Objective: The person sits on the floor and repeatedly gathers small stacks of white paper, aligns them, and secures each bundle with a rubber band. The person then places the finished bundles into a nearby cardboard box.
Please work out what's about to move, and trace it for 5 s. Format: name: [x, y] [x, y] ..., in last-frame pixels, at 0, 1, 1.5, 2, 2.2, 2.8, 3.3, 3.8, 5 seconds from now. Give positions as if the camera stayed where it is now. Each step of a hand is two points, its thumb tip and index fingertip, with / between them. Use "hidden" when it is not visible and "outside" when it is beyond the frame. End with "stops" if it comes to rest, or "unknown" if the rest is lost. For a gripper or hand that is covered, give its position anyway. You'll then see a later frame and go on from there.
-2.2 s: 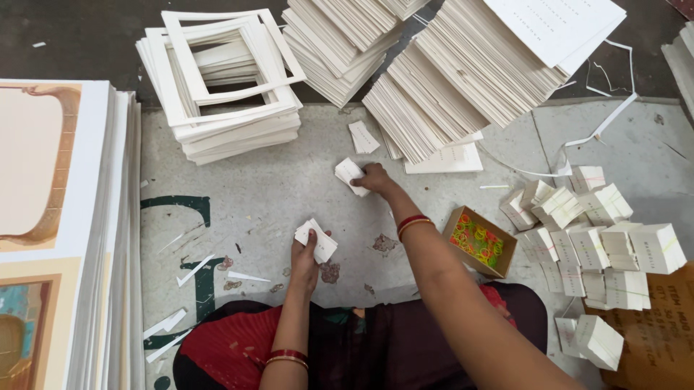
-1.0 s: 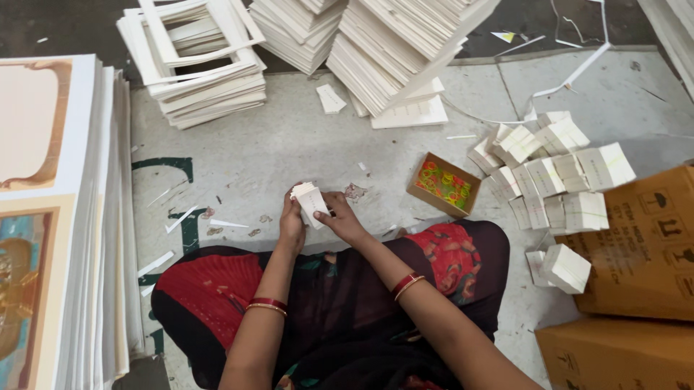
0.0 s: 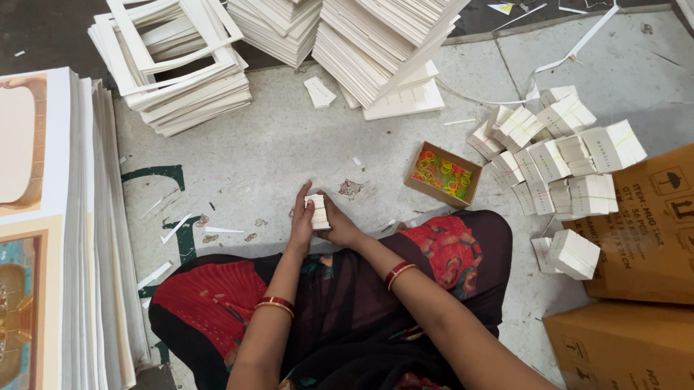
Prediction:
thick stack of small white cards: [318, 211] [325, 212] [313, 197] [287, 181] [295, 178] [282, 178] [288, 190] [294, 212] [312, 214]
small stack of white cards: [319, 92] [319, 92] [319, 92] [319, 92] [318, 88] [305, 106] [347, 191] [348, 203] [317, 219]
left hand: [311, 197]/[312, 182] [316, 199]/[323, 190] [314, 196]/[314, 187] [285, 174]/[289, 170] [293, 172]/[292, 168] [279, 171]/[283, 166] [282, 183]/[287, 182] [290, 197]/[291, 197] [317, 215]/[301, 193]
right hand: [310, 234]/[318, 187] [319, 235]/[325, 196] [325, 204]/[320, 179] [314, 86]/[326, 80] [311, 81]/[325, 75] [302, 112]/[309, 98] [359, 202]/[351, 182] [348, 203]/[348, 189] [324, 216]/[327, 201]

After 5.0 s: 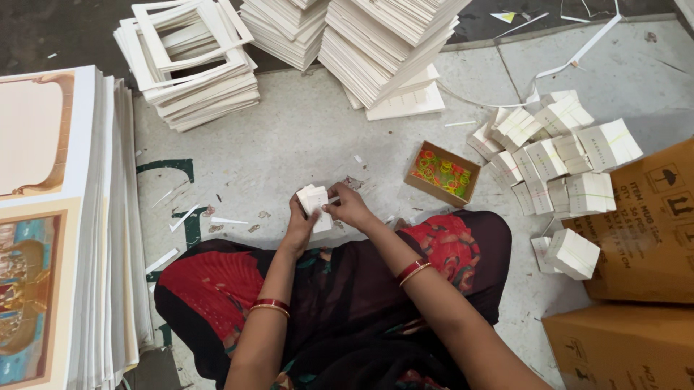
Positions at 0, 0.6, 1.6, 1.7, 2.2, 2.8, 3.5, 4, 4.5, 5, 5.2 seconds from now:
thick stack of small white cards: [313, 206] [317, 204] [321, 208] [320, 208] [302, 210] [306, 215] [339, 201] [334, 224] [349, 243] [329, 203] [332, 199]
left hand: [318, 206]/[304, 186] [335, 223]/[310, 184] [336, 229]/[315, 185] [336, 230]/[314, 186] [306, 209]/[304, 197] [297, 215]/[308, 204] [340, 216]/[343, 185] [337, 222]/[346, 206] [345, 254]/[351, 230] [350, 226]/[325, 191] [350, 220]/[323, 182]
right hand: [325, 208]/[329, 194] [320, 224]/[327, 187] [336, 189]/[325, 179] [334, 191]/[321, 180] [432, 161]/[435, 156] [457, 175]/[457, 170] [348, 177]/[343, 171] [357, 213]/[353, 215] [387, 212]/[378, 215] [368, 194]/[362, 189] [351, 174]/[339, 179]

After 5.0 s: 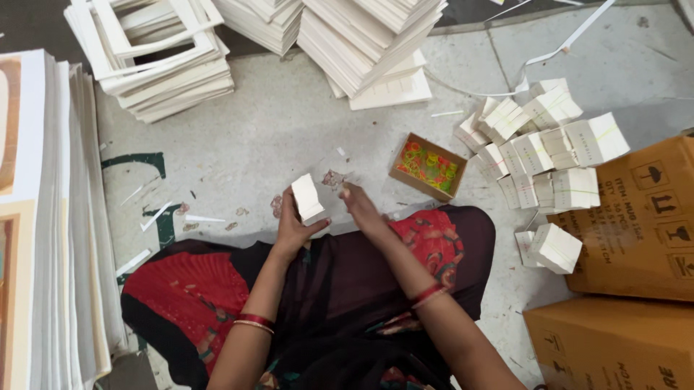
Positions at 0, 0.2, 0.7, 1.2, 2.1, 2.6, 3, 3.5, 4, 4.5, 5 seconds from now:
thick stack of small white cards: [308, 199] [311, 194] [312, 200] [313, 198] [313, 210] [315, 205] [306, 209] [320, 222] [333, 232] [341, 237] [341, 230]
thin rubber band: hidden hidden hidden hidden hidden hidden [348, 197] [350, 212] [349, 210] [347, 207] [367, 219]
left hand: [330, 223]/[304, 186] [330, 215]/[301, 176] [332, 217]/[305, 175] [331, 217]/[308, 177] [321, 222]/[317, 200] [321, 216]/[316, 200] [303, 219]/[305, 195] [310, 229]/[323, 209] [327, 245]/[334, 217] [345, 242]/[344, 229] [338, 231]/[340, 221]
right hand: [349, 189]/[343, 183] [332, 167]/[319, 172] [320, 169]/[303, 167] [320, 173]/[308, 164] [326, 223]/[325, 206] [324, 226]/[326, 210] [366, 182]/[337, 192] [362, 188]/[335, 202] [383, 180]/[351, 203] [340, 195]/[335, 212] [363, 195]/[371, 210]

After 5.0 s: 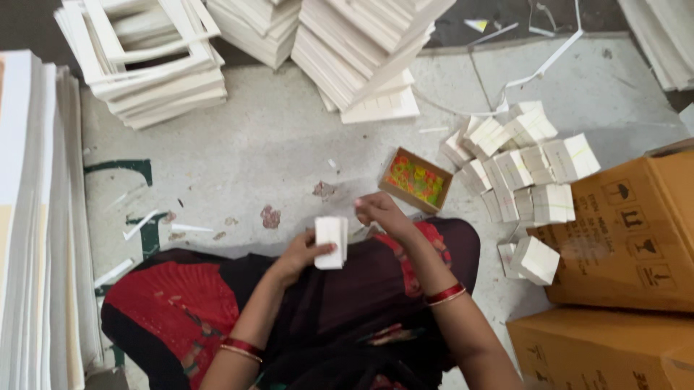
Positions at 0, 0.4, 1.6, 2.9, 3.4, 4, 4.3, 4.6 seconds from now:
thick stack of small white cards: [331, 242] [316, 229] [344, 268] [325, 228] [324, 227] [313, 206] [322, 194] [314, 188]
thin rubber band: [358, 231] [356, 225] hidden [330, 226] [335, 214] [315, 207] [324, 189] [315, 187]
left hand: [328, 243]/[329, 233] [303, 234]/[317, 223] [347, 295]/[338, 241] [341, 245]/[315, 208] [338, 235]/[310, 209] [325, 224]/[298, 190] [328, 214]/[310, 176] [324, 210]/[302, 172]
right hand: [354, 207]/[362, 222] [395, 205]/[386, 232] [352, 216]/[344, 230] [341, 243]/[339, 221] [345, 205]/[344, 193] [331, 240]/[320, 228] [325, 243]/[317, 225] [347, 190]/[342, 172]

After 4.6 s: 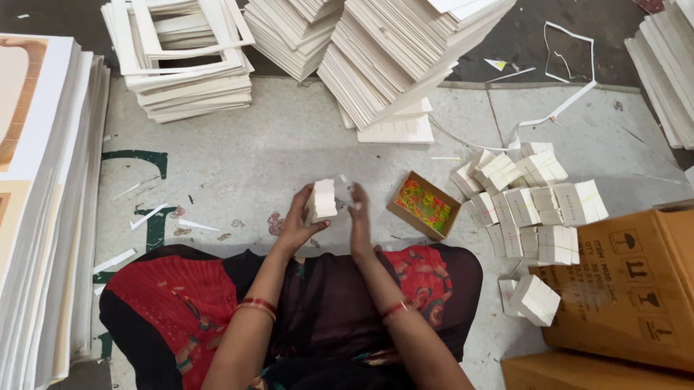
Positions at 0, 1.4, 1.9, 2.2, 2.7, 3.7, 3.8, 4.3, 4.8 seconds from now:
thick stack of small white cards: [322, 202] [323, 207] [321, 207] [311, 215] [342, 211] [495, 256] [488, 263] [495, 251] [495, 251]
left hand: [330, 224]/[313, 185] [305, 190]/[310, 178] [304, 184]/[318, 177] [287, 196]/[316, 188] [271, 192]/[286, 189] [275, 214]/[286, 215] [276, 215]/[286, 216] [288, 217]/[294, 214] [245, 187]/[250, 182]
right hand: [355, 207]/[352, 190] [337, 199]/[329, 184] [308, 197]/[319, 172] [312, 228]/[320, 186] [337, 228]/[349, 189] [514, 262]/[503, 255] [508, 269]/[501, 265] [508, 274]/[498, 270] [440, 246]/[453, 238]

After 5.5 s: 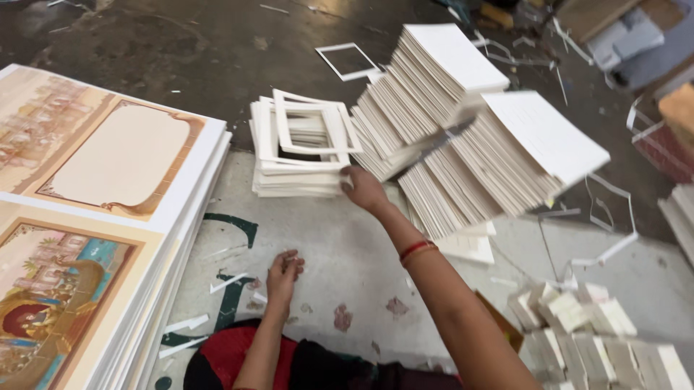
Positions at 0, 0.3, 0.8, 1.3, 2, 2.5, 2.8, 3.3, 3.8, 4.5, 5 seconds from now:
white cut-out paper frame: [316, 122] [311, 120] [321, 62] hidden hidden hidden hidden hidden hidden hidden hidden
white printed sheets: [545, 135] [545, 135] [545, 135] [545, 135] [545, 135] [545, 135] [545, 135] [545, 135] [551, 146] stops
left hand: [294, 258]/[296, 251] [301, 248]/[304, 243] [309, 248]/[314, 243] [306, 248]/[310, 243] [306, 250]/[310, 245] [296, 258]/[298, 253] [300, 268]/[300, 262] [432, 172]/[410, 155] [502, 98]/[473, 92] [497, 103]/[472, 111] [496, 99]/[462, 109]
right hand: [342, 187]/[343, 175] [330, 152]/[325, 144] [359, 67]/[358, 66] [315, 162]/[315, 153] [287, 172]/[301, 168] [311, 212]/[317, 188] [406, 322]/[409, 306] [480, 348]/[478, 342] [480, 336]/[475, 328] [498, 321]/[484, 319] [567, 186]/[551, 196]

